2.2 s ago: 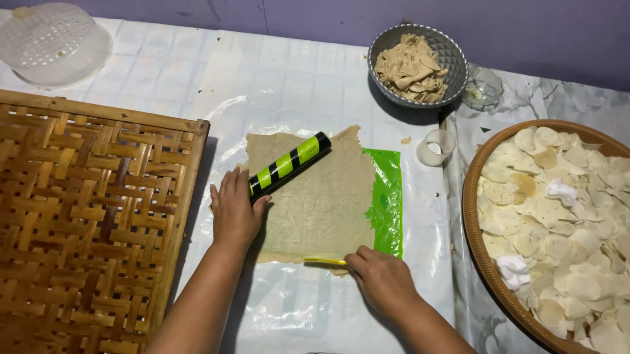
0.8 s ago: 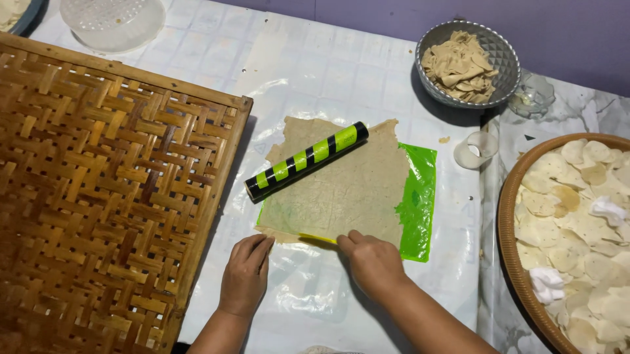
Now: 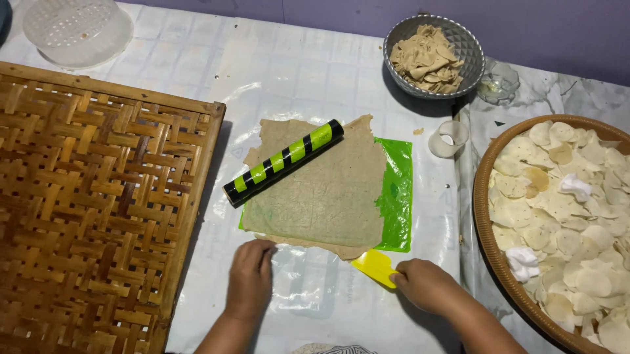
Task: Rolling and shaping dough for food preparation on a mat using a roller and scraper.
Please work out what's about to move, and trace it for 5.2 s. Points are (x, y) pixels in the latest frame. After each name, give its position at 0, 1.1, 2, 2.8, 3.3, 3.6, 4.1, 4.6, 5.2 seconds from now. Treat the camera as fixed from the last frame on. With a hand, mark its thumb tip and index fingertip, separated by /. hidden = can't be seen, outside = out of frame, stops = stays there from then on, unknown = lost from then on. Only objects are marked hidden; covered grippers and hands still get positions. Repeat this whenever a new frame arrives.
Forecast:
green and black striped rolling pin: (283, 163) (283, 163) (300, 177) (307, 169) (313, 167) (313, 167) (313, 167) (301, 177) (389, 117)
yellow plastic spatula: (394, 279) (400, 208) (347, 94) (378, 109) (391, 113) (420, 164) (426, 174) stops
long strip of trimmed dough: (305, 245) (253, 243) (313, 218) (313, 218) (313, 218) (313, 218) (301, 221) (306, 224) (344, 205)
small piece of trimmed dough: (360, 124) (360, 124) (360, 124) (360, 124) (363, 124) (335, 87) (283, 218) hidden hidden
left hand: (271, 254)/(274, 248) (247, 231)/(254, 223) (309, 195)/(308, 169) (312, 161)/(306, 150) (353, 137)/(351, 125) (325, 106)/(328, 84) (270, 226)/(286, 214) (306, 213)/(315, 227) (376, 200)/(378, 190)
right hand: (397, 278)/(402, 284) (411, 222)/(410, 224) (354, 127)/(356, 126) (385, 139)/(386, 145) (393, 148)/(396, 150) (415, 206)/(437, 186) (312, 217)/(315, 214) (328, 193)/(328, 170) (415, 165)/(426, 133)

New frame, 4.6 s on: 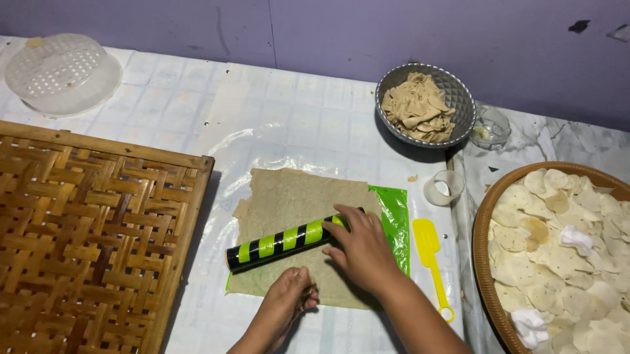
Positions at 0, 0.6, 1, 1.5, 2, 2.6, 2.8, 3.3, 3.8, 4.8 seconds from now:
green and black striped rolling pin: (297, 239) (394, 176) (411, 226) (364, 246) (366, 230) (364, 260) (362, 276) (359, 246) (359, 196) (360, 200)
long strip of trimmed dough: (303, 285) (344, 265) (373, 251) (373, 251) (373, 251) hidden hidden hidden hidden hidden
left hand: (303, 271)/(313, 284) (378, 252)/(381, 240) (336, 232)/(313, 201) (339, 232)/(333, 209) (342, 201)/(337, 178) (342, 219)/(330, 193) (339, 260)/(327, 225) (322, 254)/(322, 229) (330, 171)/(324, 159) (334, 217)/(335, 189)
right hand: (327, 250)/(327, 224) (422, 223)/(433, 189) (437, 266)/(445, 232) (377, 263)/(398, 229) (380, 226)/(399, 199) (384, 236)/(392, 211) (380, 277)/(399, 244) (392, 264)/(389, 237) (377, 176)/(380, 164) (391, 225)/(388, 195)

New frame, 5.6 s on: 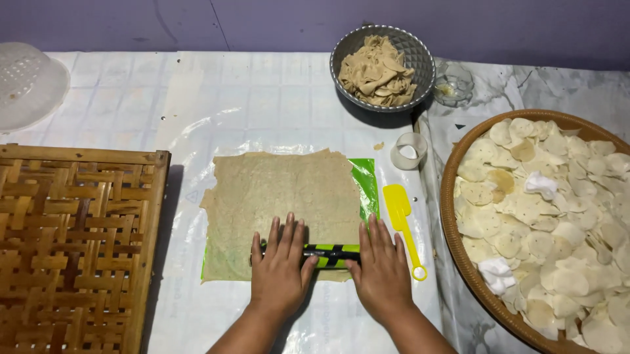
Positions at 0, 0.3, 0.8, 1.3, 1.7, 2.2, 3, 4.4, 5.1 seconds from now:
green and black striped rolling pin: (327, 256) (330, 284) (286, 237) (238, 208) (231, 208) (222, 207) (222, 207) (270, 210) (351, 222)
yellow plastic spatula: (405, 228) (405, 228) (403, 220) (419, 80) (374, 80) (399, 65) (446, 81) (411, 296) (406, 295)
lump of dough: hidden hidden hidden hidden hidden (378, 58) (409, 49) (369, 223) (369, 223)
left hand: (316, 257)/(300, 222) (314, 301)/(300, 271) (281, 261)/(266, 237) (333, 168)/(310, 126) (362, 136)/(350, 100) (372, 127)/(347, 91) (371, 92)/(363, 63) (300, 236)/(268, 202) (342, 235)/(339, 204)
right hand: (346, 261)/(364, 224) (359, 320)/(369, 283) (411, 242)/(409, 226) (403, 98)/(421, 78) (372, 98)/(379, 85) (385, 81)/(386, 82) (432, 92)/(430, 106) (403, 306)/(420, 278) (372, 212)/(385, 196)

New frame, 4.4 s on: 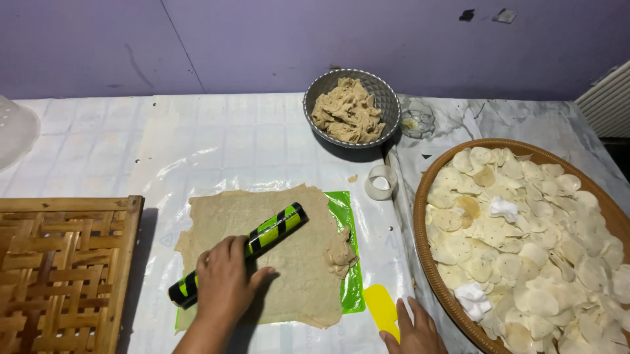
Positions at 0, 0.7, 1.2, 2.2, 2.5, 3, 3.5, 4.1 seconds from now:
green and black striped rolling pin: (242, 252) (321, 261) (323, 248) (337, 287) (335, 282) (328, 282) (330, 336) (314, 246)
yellow plastic spatula: (392, 325) (383, 326) (383, 326) (389, 322) (406, 315) stops
left hand: (277, 272)/(242, 239) (318, 269)/(313, 238) (301, 230)/(299, 207) (321, 298)/(307, 261) (317, 285)/(307, 263) (302, 229)/(285, 205) (302, 343)/(307, 311) (293, 234)/(283, 213)
right hand: (385, 335)/(400, 304) (346, 243)/(359, 226) (349, 233)/(361, 211) (371, 315)/(398, 288) (391, 329)/(403, 324) (348, 232)/(352, 205) (376, 333)/(360, 295) (340, 234)/(355, 211)

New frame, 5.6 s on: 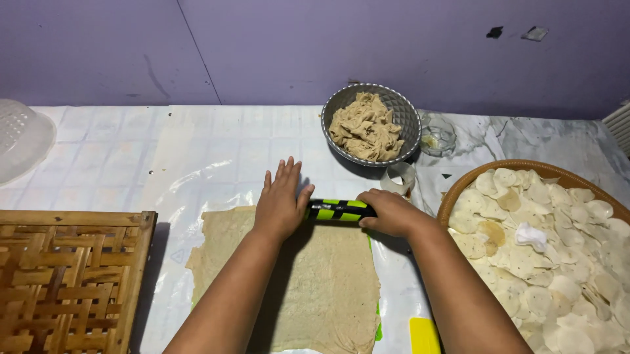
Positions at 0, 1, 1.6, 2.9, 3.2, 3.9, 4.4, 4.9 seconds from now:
green and black striped rolling pin: (333, 209) (327, 214) (321, 197) (334, 240) (331, 233) (334, 217) (338, 285) (337, 342)
left hand: (313, 184)/(299, 164) (306, 177)/(293, 163) (312, 213)/(290, 188) (305, 220)/(297, 190) (308, 234)/(294, 205) (314, 176)/(297, 152) (311, 239)/(292, 207) (309, 349)/(298, 311)
right hand: (361, 224)/(359, 204) (347, 179)/(358, 181) (332, 183)/(352, 169) (363, 240)/(366, 218) (339, 240)/(356, 210) (364, 237)/(362, 211) (357, 243)/(364, 220) (361, 340)/(378, 298)

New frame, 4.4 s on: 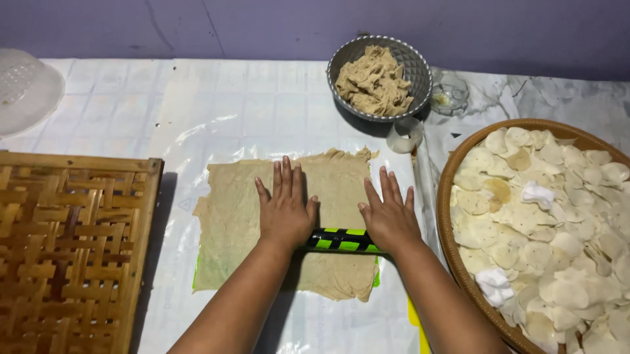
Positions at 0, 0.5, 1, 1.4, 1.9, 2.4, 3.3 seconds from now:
green and black striped rolling pin: (341, 240) (338, 289) (338, 250) (338, 275) (331, 198) (325, 161) (397, 197)
left hand: (316, 195)/(298, 167) (312, 293)/(302, 259) (316, 257)/(305, 242) (320, 270)/(308, 237) (300, 211)/(305, 187) (309, 142)/(300, 134) (394, 235)/(387, 207)
right hand: (360, 201)/(367, 181) (361, 290)/(378, 251) (366, 255)/(368, 232) (363, 263)/(372, 232) (362, 214)/(362, 190) (336, 144)/(349, 130) (402, 187)/(416, 159)

